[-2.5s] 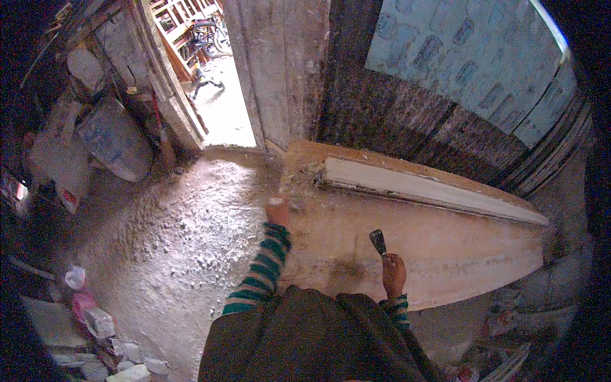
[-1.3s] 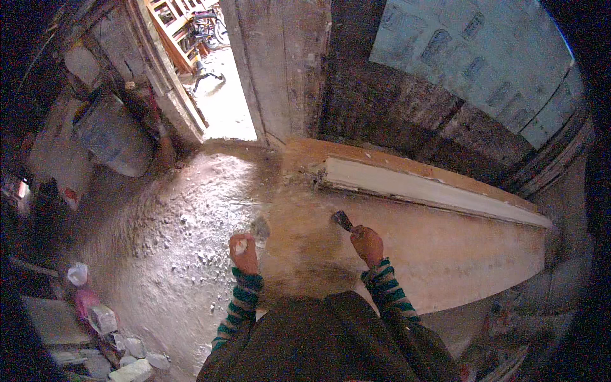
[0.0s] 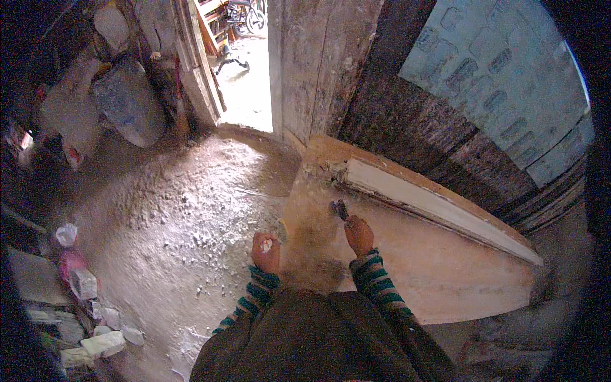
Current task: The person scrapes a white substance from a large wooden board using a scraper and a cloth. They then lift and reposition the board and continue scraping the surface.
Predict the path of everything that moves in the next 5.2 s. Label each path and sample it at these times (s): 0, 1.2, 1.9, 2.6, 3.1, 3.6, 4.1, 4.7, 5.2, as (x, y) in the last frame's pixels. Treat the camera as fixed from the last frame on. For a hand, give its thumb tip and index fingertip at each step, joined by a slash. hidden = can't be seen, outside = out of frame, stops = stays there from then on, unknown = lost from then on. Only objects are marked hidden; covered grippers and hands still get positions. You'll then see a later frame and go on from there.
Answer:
metal scraper: (343, 212) (334, 196) (324, 183) (311, 204) (306, 202) (302, 203) (297, 210) (300, 206) (376, 240)
plaster-covered brush: (275, 235) (279, 232) (280, 234) (277, 237) (276, 236) (273, 237) (272, 235) (273, 234) (362, 221)
left hand: (273, 239)/(271, 238) (281, 237)/(278, 236) (280, 239)/(279, 237) (276, 242)/(273, 241) (273, 241)/(270, 238) (269, 240)/(268, 238) (269, 238)/(268, 239) (269, 235)/(269, 235) (357, 223)/(355, 220)
right hand: (346, 226)/(349, 222) (335, 205)/(339, 203) (324, 194)/(327, 184) (315, 215)/(318, 209) (308, 212)/(311, 206) (307, 215)/(309, 209) (300, 224)/(302, 216) (300, 218)/(303, 211) (374, 254)/(376, 253)

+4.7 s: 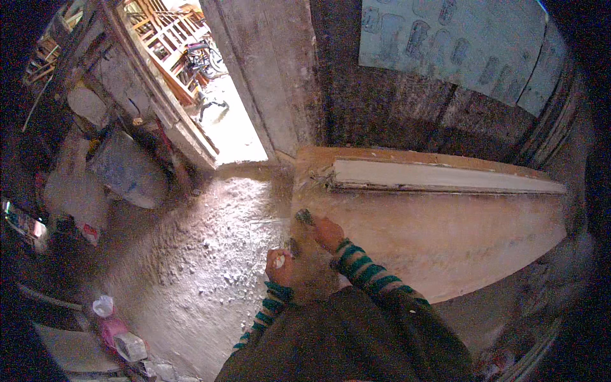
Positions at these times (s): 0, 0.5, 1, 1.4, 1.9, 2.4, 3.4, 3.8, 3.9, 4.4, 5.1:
metal scraper: (307, 220) (387, 228) (385, 232) (369, 227) (373, 234) (372, 239) (369, 239) (350, 240) (338, 239) (324, 197) (321, 196)
plaster-covered brush: (289, 252) (372, 215) (276, 213) (343, 234) (310, 240) (263, 230) (289, 176) (294, 194) (282, 194) (303, 189) (310, 202)
left hand: (287, 254)/(286, 254) (369, 219)/(366, 217) (280, 210)/(277, 210) (341, 234)/(336, 229) (299, 241)/(297, 237) (260, 234)/(258, 233) (291, 174)/(287, 175) (283, 192)/(279, 190) (281, 194)/(278, 192) (306, 191)/(297, 192) (302, 194)/(303, 185)
right hand: (310, 230)/(312, 223) (390, 243)/(393, 241) (390, 250)/(393, 246) (382, 246)/(383, 242) (381, 253)/(384, 248) (380, 256)/(381, 250) (376, 258)/(378, 253) (356, 256)/(356, 250) (348, 254)/(348, 248) (324, 225)/(324, 212) (391, 292)/(390, 287)

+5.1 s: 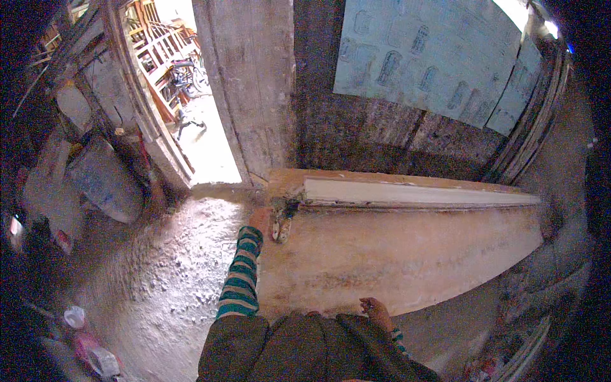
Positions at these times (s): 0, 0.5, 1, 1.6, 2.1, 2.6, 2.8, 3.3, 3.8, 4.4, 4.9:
long white plaster molding: (422, 196) (422, 196) (422, 196) (422, 196) (422, 196) (426, 195) (433, 195) (401, 204) (393, 226) (420, 244) (430, 231)
left hand: (269, 214)/(270, 206) (291, 193)/(286, 190) (273, 195)/(263, 187) (257, 237)/(254, 229) (293, 189)/(282, 180) (258, 188)/(256, 185) (258, 181)/(259, 179) (292, 208)/(290, 204) (395, 232)/(387, 210) (392, 267)/(400, 237) (383, 262)/(392, 231)
right hand: (361, 303)/(360, 300) (350, 284)/(350, 281) (343, 280)/(342, 275) (341, 286)/(339, 281) (369, 303)/(369, 298) (412, 244)/(408, 238) (432, 215)/(440, 207) (431, 215)/(420, 184) (440, 227)/(424, 202) (428, 250)/(419, 231) (426, 257)/(428, 226)

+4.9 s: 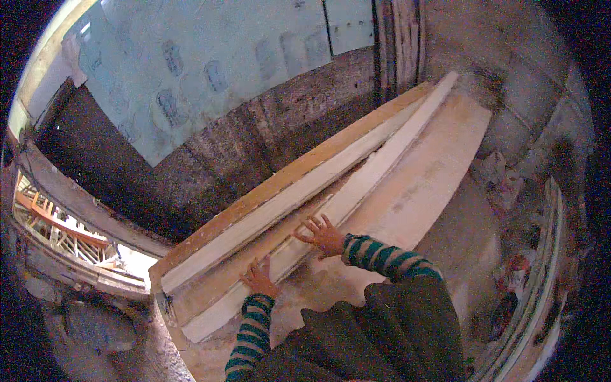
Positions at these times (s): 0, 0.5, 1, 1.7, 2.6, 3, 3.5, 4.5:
long white plaster molding: (334, 212) (344, 198) (371, 158) (402, 127) (421, 122) (444, 140) (443, 144) (436, 166)
left hand: (280, 288)/(266, 257) (295, 269)/(273, 242) (342, 208)/(315, 191) (404, 134)/(388, 115) (422, 136)/(410, 115) (446, 159)/(434, 137) (444, 161)/(435, 140) (457, 167)/(444, 158)
right hand: (319, 261)/(292, 234) (398, 299)/(407, 279) (444, 270)/(444, 259) (461, 162)/(457, 156) (437, 110)/(427, 98) (464, 132)/(450, 121) (457, 131)/(450, 124) (456, 146)/(441, 134)

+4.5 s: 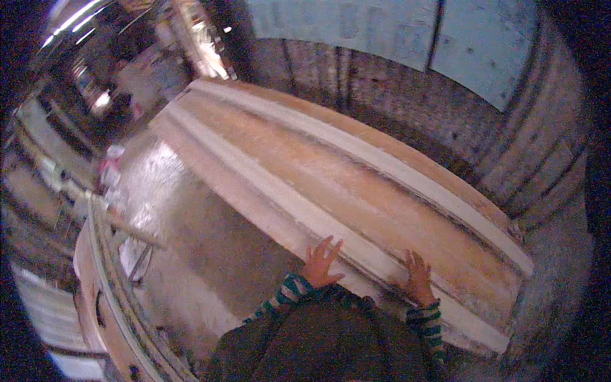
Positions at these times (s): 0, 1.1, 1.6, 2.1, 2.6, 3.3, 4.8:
long white plaster molding: (320, 223) (258, 158) (233, 142) (233, 148) (228, 174) (231, 175) (239, 184)
left hand: (342, 275)/(340, 239) (217, 244)/(218, 234) (191, 183)/(193, 174) (211, 145)/(220, 128) (189, 150)/(201, 136) (181, 145)/(193, 132) (189, 146)/(200, 132)
right hand: (389, 281)/(406, 250) (252, 185)/(251, 169) (211, 146)/(212, 125) (213, 143)/(216, 128) (197, 155)/(198, 137) (197, 142)/(195, 133) (203, 151)/(200, 135)

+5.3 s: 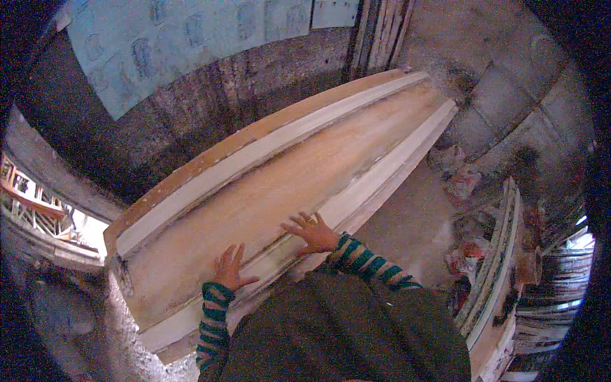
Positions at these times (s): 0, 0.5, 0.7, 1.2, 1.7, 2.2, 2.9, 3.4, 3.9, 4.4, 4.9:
long white plaster molding: (263, 149) (263, 149) (263, 149) (261, 153) (276, 167) (283, 198) (318, 179) (341, 155) (370, 135) (377, 133) (368, 142)
left hand: (258, 281)/(241, 244) (267, 204)/(250, 175) (256, 183)/(239, 155) (238, 177)/(233, 151) (265, 198)/(256, 170) (263, 237)/(252, 204) (248, 258)/(229, 229) (299, 208)/(279, 174) (360, 163)/(351, 136) (362, 163)/(355, 137) (368, 161)/(358, 138)
right hand: (297, 256)/(281, 225) (343, 178)/(331, 157) (331, 148)/(316, 126) (322, 135)/(298, 113) (332, 143)/(316, 125) (339, 171)/(318, 154) (323, 177)/(304, 166) (359, 152)/(348, 133) (393, 132)/(378, 116) (397, 130)/(383, 116) (399, 125)/(388, 117)

